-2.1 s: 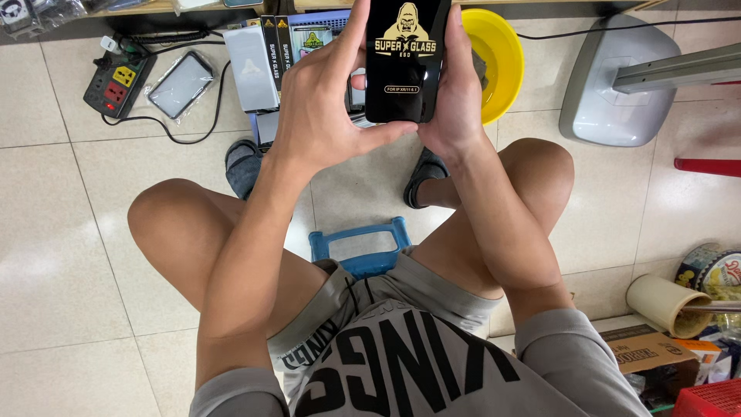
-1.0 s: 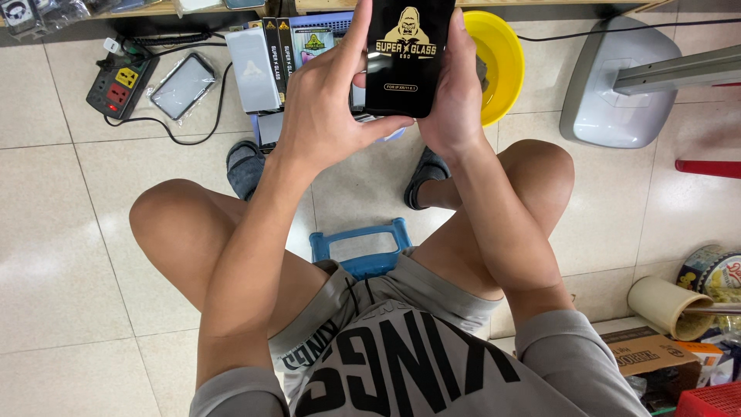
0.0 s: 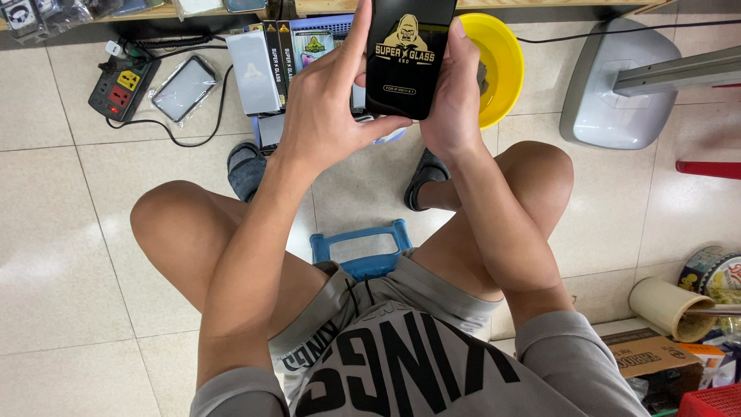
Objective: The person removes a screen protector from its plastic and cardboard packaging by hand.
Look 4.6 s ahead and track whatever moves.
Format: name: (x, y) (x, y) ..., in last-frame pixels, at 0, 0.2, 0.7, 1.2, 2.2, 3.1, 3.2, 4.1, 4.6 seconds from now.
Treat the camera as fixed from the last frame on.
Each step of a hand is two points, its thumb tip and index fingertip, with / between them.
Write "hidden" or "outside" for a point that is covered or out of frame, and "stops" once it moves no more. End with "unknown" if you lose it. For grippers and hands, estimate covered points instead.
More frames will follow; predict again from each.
black glass screen protector with gold gorilla logo: (405, 51) (404, 51) (408, 49) (403, 64) (361, 65) (393, 88) (396, 90) (400, 79) (402, 83)
left hand: (414, 117)/(360, 8) (414, 119)/(360, 8) (424, 115)/(370, 10) (427, 173)/(381, 10) (413, 161)/outside (420, 198)/(399, 36) (417, 200)/(405, 38) (417, 126)/(391, 26) (414, 138)/(400, 35)
right hand: (455, 27)/(401, 21) (453, 26)/(400, 22) (453, 23)/(410, 12) (417, 32)/(402, 49) (370, 166)/(378, 0) (396, 77)/(399, 1) (406, 66)/(398, 2) (419, 34)/(404, 14) (430, 30)/(408, 27)

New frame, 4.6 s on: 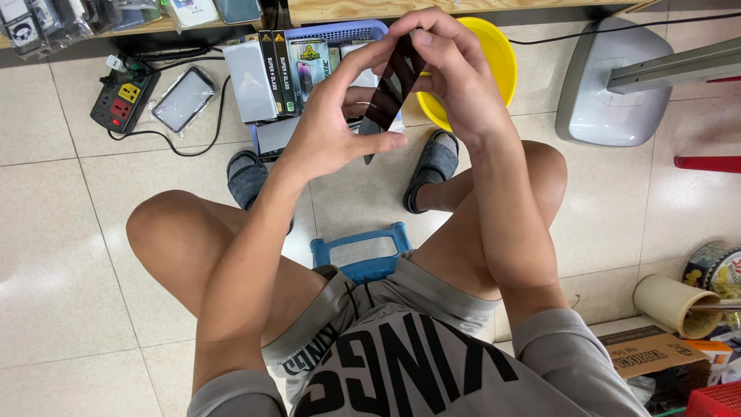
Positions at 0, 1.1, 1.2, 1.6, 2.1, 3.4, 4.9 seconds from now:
black glass screen protector with gold gorilla logo: (391, 88) (386, 81) (388, 83) (389, 93) (382, 108) (373, 101) (352, 49)
left hand: (405, 141)/(388, 43) (396, 141)/(369, 24) (401, 172)/(375, 22) (375, 126)/(394, 41) (376, 127)/(407, 83) (405, 128)/(381, 62) (311, 40)/(350, 49)
right hand: (416, 37)/(395, 35) (387, 66)/(387, 13) (391, 58)/(389, 10) (397, 36)/(366, 20) (382, 43)/(365, 57) (377, 77)/(368, 67) (374, 71)/(360, 64)

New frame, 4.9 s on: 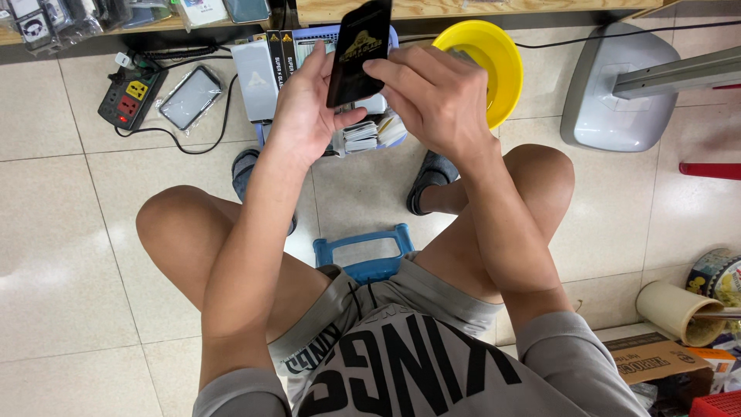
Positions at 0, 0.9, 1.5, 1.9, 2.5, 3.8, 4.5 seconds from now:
black glass screen protector with gold gorilla logo: (360, 52) (345, 66) (382, 83) (388, 90) (393, 96) (401, 84) (417, 85)
left hand: (319, 42)/(358, 52) (332, 52)/(361, 41) (367, 68)/(394, 77) (376, 72)/(403, 77) (379, 74)/(387, 100) (430, 130)/(400, 48) (413, 136)/(432, 109)
right hand: (383, 74)/(369, 67) (345, 140)/(374, 20) (381, 95)/(396, 7) (392, 77)/(394, 15) (411, 68)/(402, 35) (421, 54)/(421, 47) (440, 19)/(422, 23)

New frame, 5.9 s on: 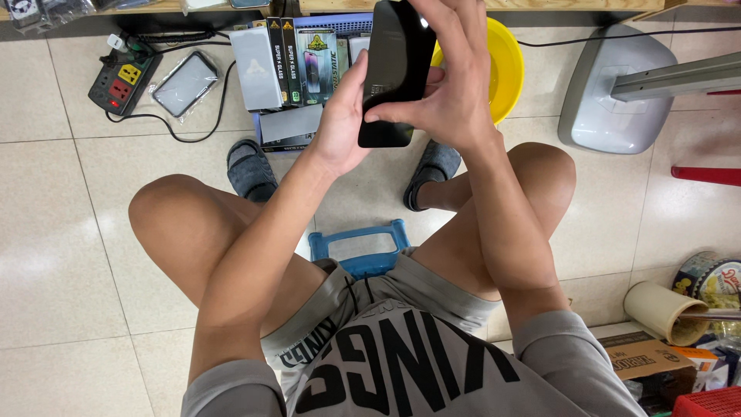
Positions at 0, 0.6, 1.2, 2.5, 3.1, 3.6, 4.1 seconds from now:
black glass screen protector with gold gorilla logo: (395, 74) (409, 95) (377, 64) (396, 79) (373, 62) (383, 66) (395, 77)
left hand: (365, 55)/(417, 53) (386, 67)/(440, 87) (339, 35)/(400, 38) (364, 47)/(428, 64) (331, 30)/(401, 43) (344, 35)/(413, 41) (362, 49)/(434, 78)
right hand: (360, 120)/outside (415, 34)/outside (363, 151)/(396, 11) (450, 13)/(461, 10) (372, 112)/(404, 21) (397, 63)/(429, 21) (442, 22)/(466, 4)

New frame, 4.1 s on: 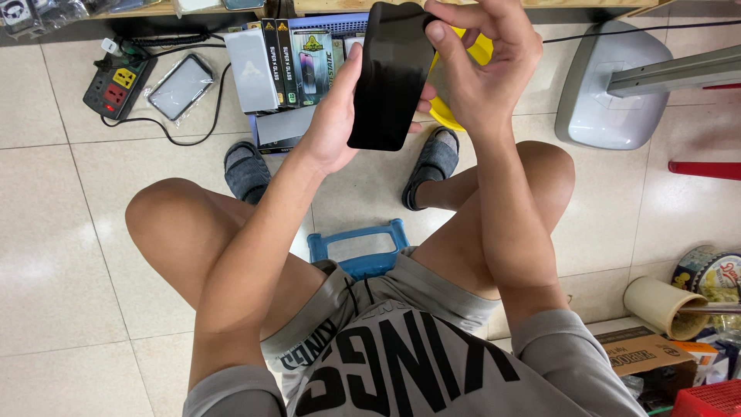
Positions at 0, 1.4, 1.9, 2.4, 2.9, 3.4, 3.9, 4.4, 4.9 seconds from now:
black glass screen protector with gold gorilla logo: (390, 76) (383, 54) (410, 59) (454, 51) (445, 53) (440, 51) (435, 38) (463, 28) (443, 33)
left hand: (356, 49)/(429, 77) (397, 74)/(353, 11) (431, 109)/(381, 20) (437, 125)/(409, 54) (436, 127)/(407, 67) (437, 122)/(402, 69) (430, 112)/(389, 55) (364, 90)/(354, 66) (304, 155)/(306, 121)
right hand: (436, 20)/(459, 3) (388, 56)/(392, 2) (450, 30)/outside outside/(441, 20) (502, 5)/(417, 2) (493, 0)/outside (487, 12)/(391, 12) outside outside/(416, 13)

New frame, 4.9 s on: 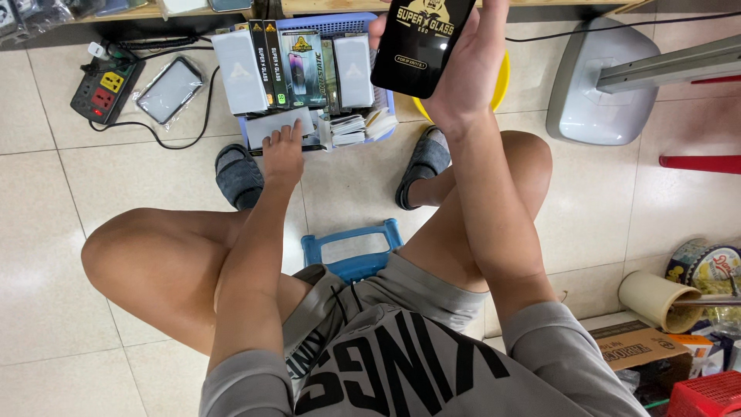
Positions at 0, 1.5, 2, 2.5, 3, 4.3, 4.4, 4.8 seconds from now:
black glass screen protector with gold gorilla logo: (426, 23) (435, 36) (383, 50) (376, 58) (346, 104) hidden hidden hidden
translucent white sleeve: (279, 126) (385, 128) (369, 116) (360, 111) (340, 110) (336, 29) (348, 51) (355, 63)
left hand: (297, 155)/(298, 121) (377, 111)/(383, 100) (352, 88)/(365, 90) (347, 83)/(359, 83) (334, 74)/(345, 68) (359, 80)/(349, 62) (382, 91)/(369, 77) (417, 126)/(413, 104)
right hand: outside/(399, 3) outside/(402, 10) (435, 7)/(364, 2) outside (380, 43)/(349, 58) (338, 56)/(357, 33) (357, 76)/(367, 52) (349, 88)/(366, 71)

